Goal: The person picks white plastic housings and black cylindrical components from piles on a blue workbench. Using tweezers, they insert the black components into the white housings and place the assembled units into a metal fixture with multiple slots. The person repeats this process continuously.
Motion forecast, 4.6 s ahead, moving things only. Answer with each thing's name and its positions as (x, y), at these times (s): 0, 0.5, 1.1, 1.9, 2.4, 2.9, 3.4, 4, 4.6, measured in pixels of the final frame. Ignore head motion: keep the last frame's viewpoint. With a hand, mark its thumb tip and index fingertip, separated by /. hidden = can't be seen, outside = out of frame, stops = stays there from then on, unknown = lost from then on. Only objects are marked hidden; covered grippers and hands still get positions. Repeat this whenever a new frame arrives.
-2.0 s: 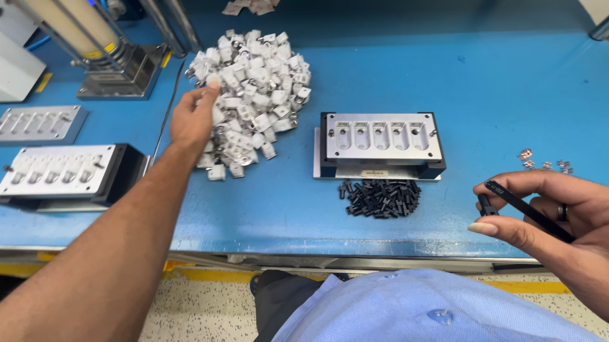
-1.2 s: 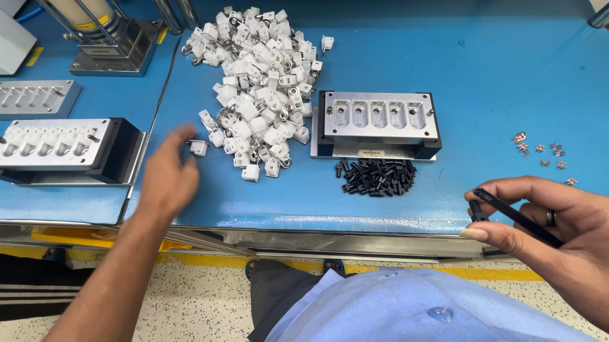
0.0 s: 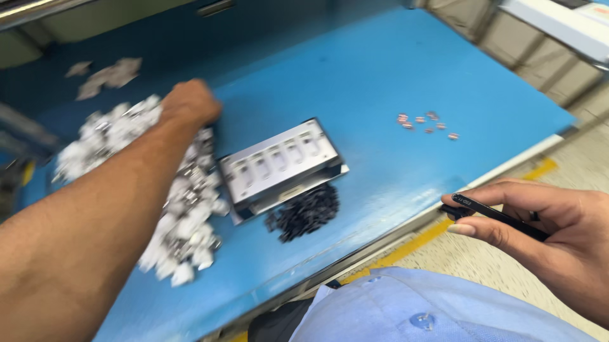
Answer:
black tweezers: (501, 218) (522, 215) (366, 182) (378, 334) (375, 328) (384, 225) (385, 192) (389, 150) (368, 170)
white plastic housing: (164, 164) (159, 100) outside outside outside (343, 307) (318, 203) (313, 194) (304, 204)
black cylindrical component: (453, 211) (475, 208) (332, 202) outside hidden hidden hidden hidden hidden
left hand: (214, 105)/(204, 100) (190, 103)/(175, 100) (26, 216)/(3, 226) outside/(284, 320) outside (368, 310)/(366, 279) (340, 203)/(335, 188) (329, 205)/(330, 190) (322, 216)/(322, 194)
right hand: (466, 226)/(462, 208) (480, 222)/(478, 205) (350, 216)/(342, 197) outside/(346, 332) outside/(361, 335) (375, 261)/(377, 251) (378, 197)/(372, 191) (384, 158)/(378, 153) (357, 178)/(350, 177)

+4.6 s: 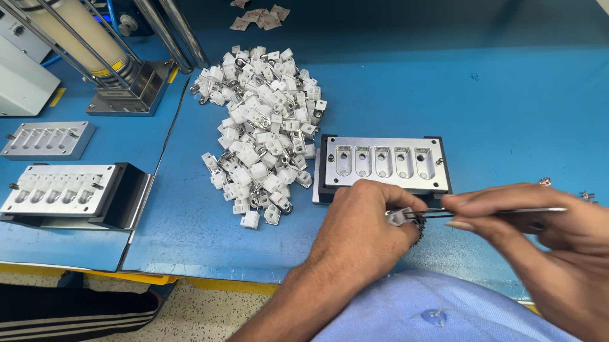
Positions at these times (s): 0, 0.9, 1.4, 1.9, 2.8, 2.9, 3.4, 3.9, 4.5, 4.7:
black tweezers: (490, 213) (514, 224) outside (575, 257) (472, 205) (471, 206) (465, 211) (452, 243) (444, 185) (455, 194)
white plastic housing: (401, 217) (347, 156) (338, 160) stops
white plastic housing: hidden hidden hidden hidden hidden hidden (267, 217) (267, 217) (376, 207) (387, 225)
black cylindrical component: hidden hidden (341, 212) (336, 219) (416, 215) (417, 215) (424, 223) (405, 258) (397, 193) hidden
left hand: (412, 237)/(419, 214) (352, 159)/(339, 130) (342, 218)/(332, 213) (339, 229)/(327, 223) (402, 209)/(415, 233) (402, 212)/(413, 237) (411, 220)/(414, 247) (296, 217)/(268, 192) (378, 228)/(381, 196) (412, 238)/(416, 203)
right hand: (470, 216)/(463, 210) (495, 233)/(496, 220) (578, 213)/(572, 212) (579, 217)/(578, 215) (441, 222)/(430, 206) (438, 223)/(427, 206) (441, 229)/(427, 213) (416, 268)/(418, 254) (413, 210)/(415, 194) (417, 221)/(425, 212)

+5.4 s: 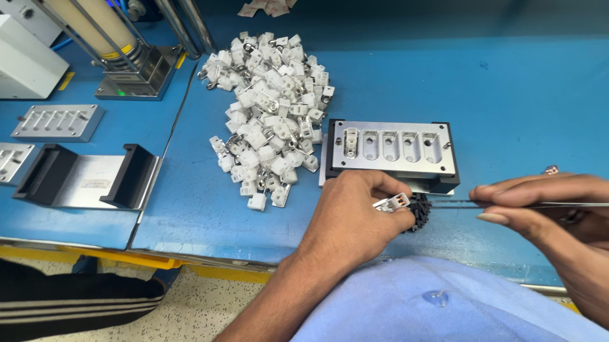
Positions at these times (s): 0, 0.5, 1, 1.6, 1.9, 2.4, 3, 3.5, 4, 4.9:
black tweezers: (519, 204) (503, 199) (500, 198) (526, 172) (531, 191) (519, 193) (515, 200) (538, 206) outside (473, 206)
white plastic housing: (392, 202) (394, 204) (398, 202) (389, 150) (374, 140) (375, 141) (374, 143) stops
black cylindrical component: hidden hidden hidden hidden hidden hidden hidden hidden (347, 207) (414, 201)
left hand: (408, 218)/(402, 200) (410, 223)/(404, 203) (412, 222)/(405, 205) (395, 166)/(399, 142) (383, 149)/(373, 129) (377, 140)/(372, 127) (372, 130)/(369, 112) (336, 206)/(357, 188) (345, 211)/(335, 200) (403, 194)/(404, 201)
right hand: (490, 211)/(486, 201) (472, 206)/(470, 198) (470, 207)/(464, 198) (500, 183)/(497, 172) (490, 199)/(488, 188) (490, 202)/(489, 194) (490, 207)/(486, 199) (518, 206)/(507, 204) (579, 217)/(584, 220) (432, 202)/(467, 199)

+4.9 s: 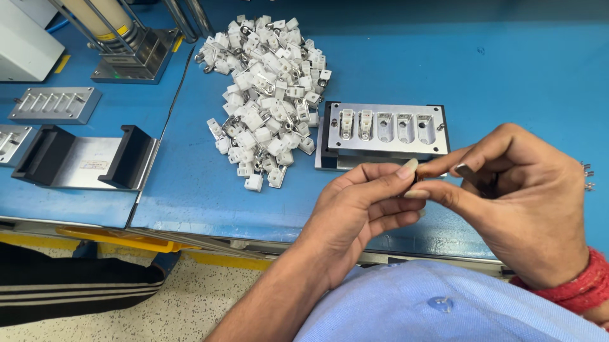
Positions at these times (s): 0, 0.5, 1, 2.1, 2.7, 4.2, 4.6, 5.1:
black tweezers: (474, 180) (476, 172) (462, 210) (441, 189) (432, 189) (467, 165) (520, 180) (509, 172)
black cylindrical component: (415, 177) (421, 183) hidden (406, 196) (397, 197) hidden hidden hidden
small copper contact: (422, 180) (426, 180) hidden hidden hidden hidden (422, 174) (407, 138)
left hand: (404, 169)/(405, 177) (404, 179)/(405, 183) (411, 228)/(403, 217) (296, 53)/(280, 24) (304, 147)/(287, 104) (430, 198)/(433, 169) (423, 192)/(427, 173) (426, 191)/(437, 173)
right hand: (433, 177)/(468, 173) (432, 189)/(433, 161) (429, 241)/(420, 223) (407, 209)/(415, 200) (406, 206)/(407, 197) (451, 192)/(450, 187) (498, 193)/(497, 186) (475, 189)/(475, 177)

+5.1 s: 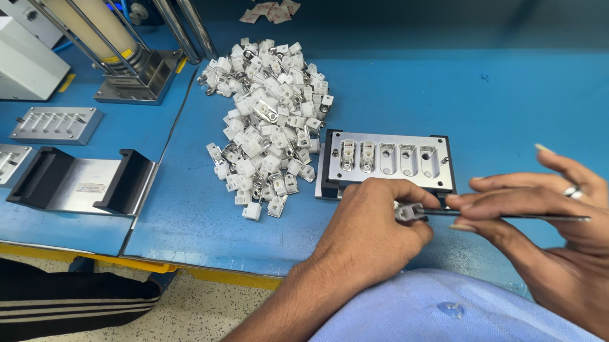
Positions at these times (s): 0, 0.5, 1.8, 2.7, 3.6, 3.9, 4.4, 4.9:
black tweezers: (504, 215) (532, 174) hidden (454, 207) (444, 220) (450, 222) (460, 214) (487, 169)
white plastic housing: (409, 212) (389, 150) (387, 155) stops
white plastic housing: hidden hidden hidden (247, 168) (247, 168) (250, 166) (277, 151) (425, 191)
black cylindrical component: hidden hidden hidden (409, 204) (401, 227) (408, 226) (417, 217) (450, 185)
small copper contact: (402, 174) (389, 142) hidden hidden hidden hidden hidden hidden
small copper contact: hidden hidden (603, 218) (414, 204) hidden hidden hidden hidden
left hand: (421, 233)/(431, 211) (401, 158)/(390, 133) (364, 205)/(362, 210) (396, 199)/(407, 211) (252, 173)/(227, 157) (260, 179)/(237, 167) (294, 159)/(271, 141) (422, 224)/(436, 182)
right hand: (471, 230)/(470, 218) (517, 192)/(518, 187) (585, 221)/(584, 242) (425, 215)/(420, 183) (413, 238)/(411, 217) (414, 238)/(418, 218) (422, 224)/(421, 200) (451, 201)/(457, 183)

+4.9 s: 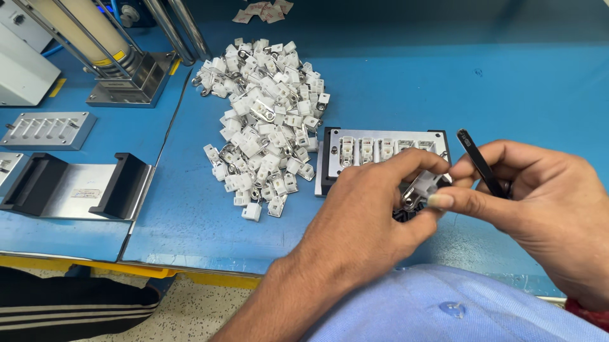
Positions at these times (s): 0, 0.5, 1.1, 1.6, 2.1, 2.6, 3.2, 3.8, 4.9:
black tweezers: (481, 163) (480, 180) (513, 207) (508, 194) (549, 164) (534, 192) (593, 219) (567, 185) (415, 206)
white plastic housing: (422, 187) (423, 206) (407, 206) (411, 199) (409, 145) (400, 155) stops
black cylindrical component: hidden hidden hidden hidden hidden hidden (345, 231) (342, 224) (386, 212)
small copper contact: hidden hidden (413, 203) (410, 167) (408, 139) hidden hidden hidden hidden
left hand: (420, 220)/(432, 177) (427, 233)/(441, 201) (415, 224)/(414, 202) (418, 221)/(425, 194) (419, 154)/(411, 124) (345, 217)/(340, 215) (347, 241)/(337, 229) (347, 232)/(345, 214) (375, 208)/(376, 202)
right hand: (446, 196)/(451, 179) (444, 214)/(460, 204) (501, 218)/(493, 209) (474, 210)/(475, 200) (552, 173)/(550, 156) (554, 176)/(552, 166) (573, 184)/(553, 200) (524, 186)/(544, 197) (399, 223)/(398, 202)

